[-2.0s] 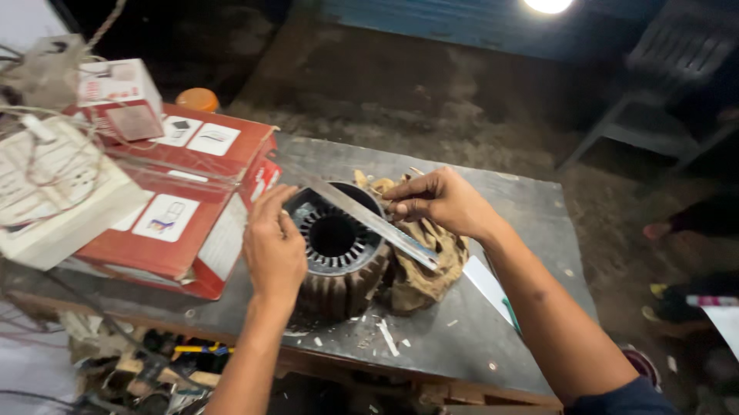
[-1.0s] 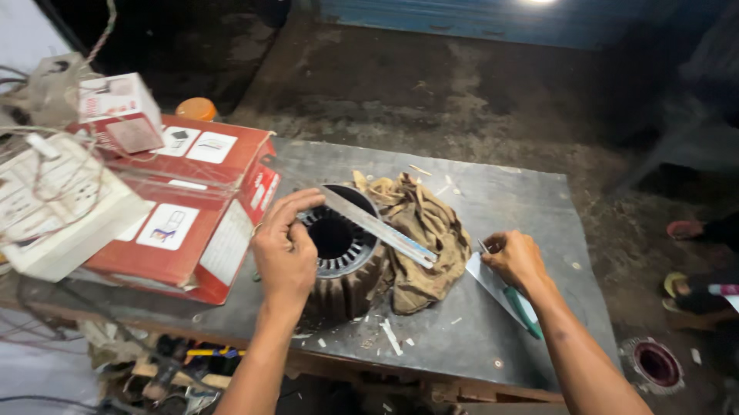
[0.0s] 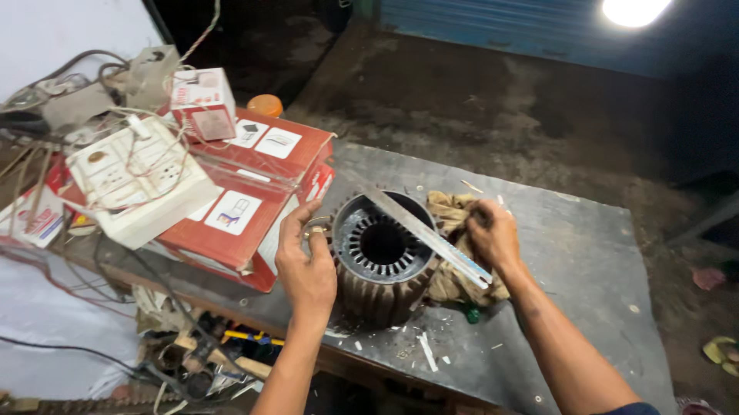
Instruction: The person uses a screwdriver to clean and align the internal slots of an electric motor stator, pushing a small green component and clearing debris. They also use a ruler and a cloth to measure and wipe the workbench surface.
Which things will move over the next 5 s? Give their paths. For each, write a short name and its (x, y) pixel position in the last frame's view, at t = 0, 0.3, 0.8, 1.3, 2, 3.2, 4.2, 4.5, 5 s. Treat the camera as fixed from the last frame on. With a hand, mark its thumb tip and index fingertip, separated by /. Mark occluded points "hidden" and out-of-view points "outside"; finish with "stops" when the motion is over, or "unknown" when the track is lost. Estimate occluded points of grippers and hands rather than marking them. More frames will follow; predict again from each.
steel ruler: (413, 226) (413, 226) (413, 226) (413, 226) (413, 226) (413, 226) (417, 201) (442, 190) (440, 319)
dirty tan cloth: (460, 248) (509, 216) (551, 183) (564, 187) (653, 200) (534, 291) stops
long green-handled screwdriver: (471, 311) (471, 311) (471, 311) (471, 311) (471, 311) (494, 274) hidden hidden hidden
left hand: (313, 234)/(315, 208) (344, 231)/(343, 200) (342, 238)/(346, 206) (344, 235)/(338, 198) (341, 242)/(336, 199) (343, 240)/(341, 202) (368, 172)/(367, 172) (414, 167)/(403, 163) (429, 169)/(427, 152)
right hand: (471, 218)/(472, 208) (559, 188)/(555, 188) (594, 132)/(595, 144) (601, 135)/(597, 139) (697, 145)/(694, 143) (466, 238)/(453, 238) (556, 173)/(523, 186) (557, 182)/(534, 197) (562, 177)/(535, 193)

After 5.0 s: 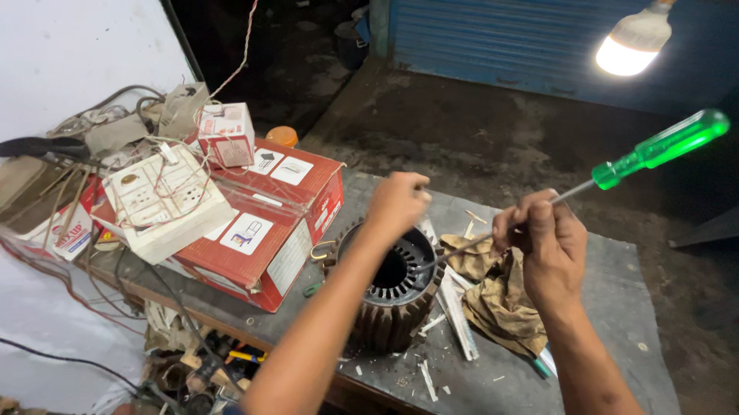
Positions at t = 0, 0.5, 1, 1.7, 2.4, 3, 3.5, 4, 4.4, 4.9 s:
long green-handled screwdriver: (560, 198) (376, 164) (349, 193) (347, 204) (365, 192) (370, 168) (389, 143) (384, 192) (364, 171) (341, 172)
left hand: (428, 195)/(426, 180) (359, 229)/(364, 212) (372, 225)/(378, 214) (346, 248)/(344, 226) (341, 254)/(351, 221) (359, 245)/(365, 227) (347, 235)/(357, 229) (294, 230)/(268, 197) (333, 254)/(332, 232) (333, 254)/(332, 233)
right hand: (543, 204)/(521, 218) (380, 167)/(378, 183) (368, 201)/(358, 174) (347, 167)/(351, 194) (377, 158)/(374, 186) (376, 128)/(370, 160) (417, 138)/(393, 82) (423, 197)/(412, 189) (366, 195)/(362, 195) (359, 209)/(352, 206)

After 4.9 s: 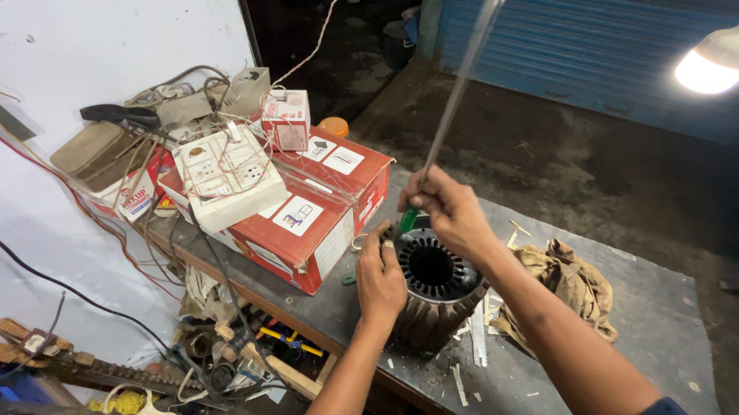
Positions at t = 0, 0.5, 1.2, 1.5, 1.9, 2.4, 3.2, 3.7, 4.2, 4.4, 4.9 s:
long green-handled screwdriver: (433, 156) (426, 166) (426, 172) (432, 176) (437, 170) (457, 170) (449, 186) (461, 181) (459, 179) (507, 176) (499, 190)
right hand: (420, 199)/(415, 196) (420, 205)/(413, 204) (425, 212)/(415, 210) (429, 212)/(414, 207) (428, 214)/(418, 210) (439, 204)/(431, 202) (435, 217)/(426, 213) (439, 215)/(431, 212) (441, 211)/(437, 210) (478, 199)/(481, 190) (480, 216)/(475, 210)

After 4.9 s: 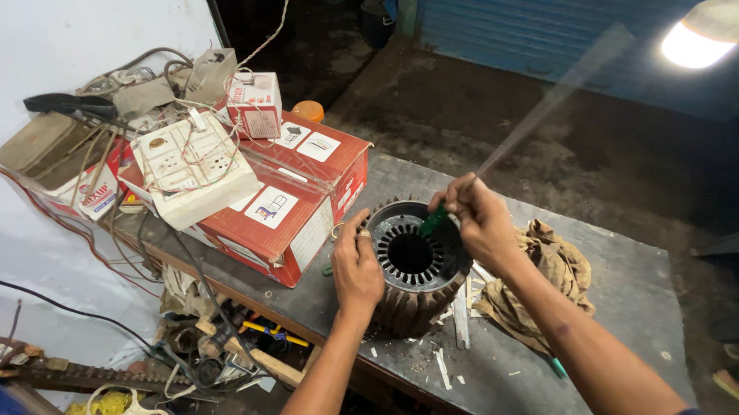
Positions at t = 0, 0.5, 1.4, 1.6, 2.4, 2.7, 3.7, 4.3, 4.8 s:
long green-handled screwdriver: (479, 175) (493, 172) (502, 177) (501, 179) (493, 198) (489, 201) (499, 205) (499, 213) (519, 202)
right hand: (461, 202)/(455, 197) (465, 200)/(461, 197) (476, 203)/(470, 197) (471, 205)/(467, 201) (482, 226)/(475, 222) (471, 225)/(467, 221) (484, 234)/(474, 225) (486, 244)/(472, 232) (486, 225)/(483, 219)

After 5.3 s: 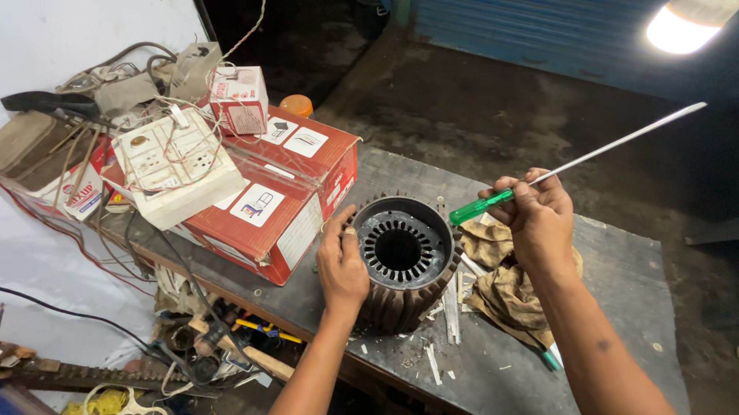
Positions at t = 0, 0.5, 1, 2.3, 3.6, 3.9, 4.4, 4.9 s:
long green-handled screwdriver: (537, 181) (485, 184) (479, 190) (485, 184) (440, 203) (425, 202) (441, 184) (407, 193)
right hand: (518, 183)/(524, 177) (468, 196)/(468, 192) (467, 200)/(468, 195) (466, 206)/(465, 202) (437, 242)/(421, 230) (423, 242)/(406, 230) (423, 212)/(418, 203) (404, 225)/(396, 218)

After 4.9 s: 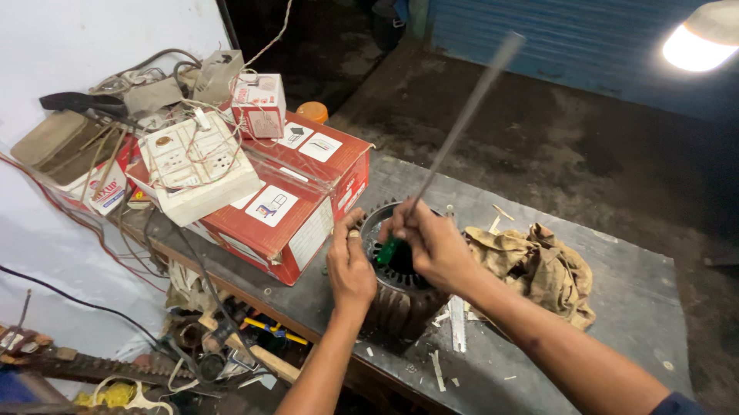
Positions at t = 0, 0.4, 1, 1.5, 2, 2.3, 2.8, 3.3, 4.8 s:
long green-handled screwdriver: (418, 198) (408, 184) (443, 168) (412, 205) (532, 151) (548, 114) (494, 160) (407, 214) (454, 210)
left hand: (352, 234)/(359, 214) (351, 234)/(357, 213) (374, 230)/(371, 203) (385, 206)/(380, 195) (369, 216)/(357, 191) (374, 221)/(370, 208) (376, 219)/(373, 205) (363, 215)/(369, 210) (378, 216)/(373, 206)
right hand: (414, 229)/(406, 222) (400, 216)/(397, 208) (424, 178)/(426, 173) (444, 192)/(429, 156) (562, 140)/(519, 172) (588, 109)/(537, 155) (515, 150)/(492, 191) (408, 206)/(407, 234) (465, 198)/(454, 227)

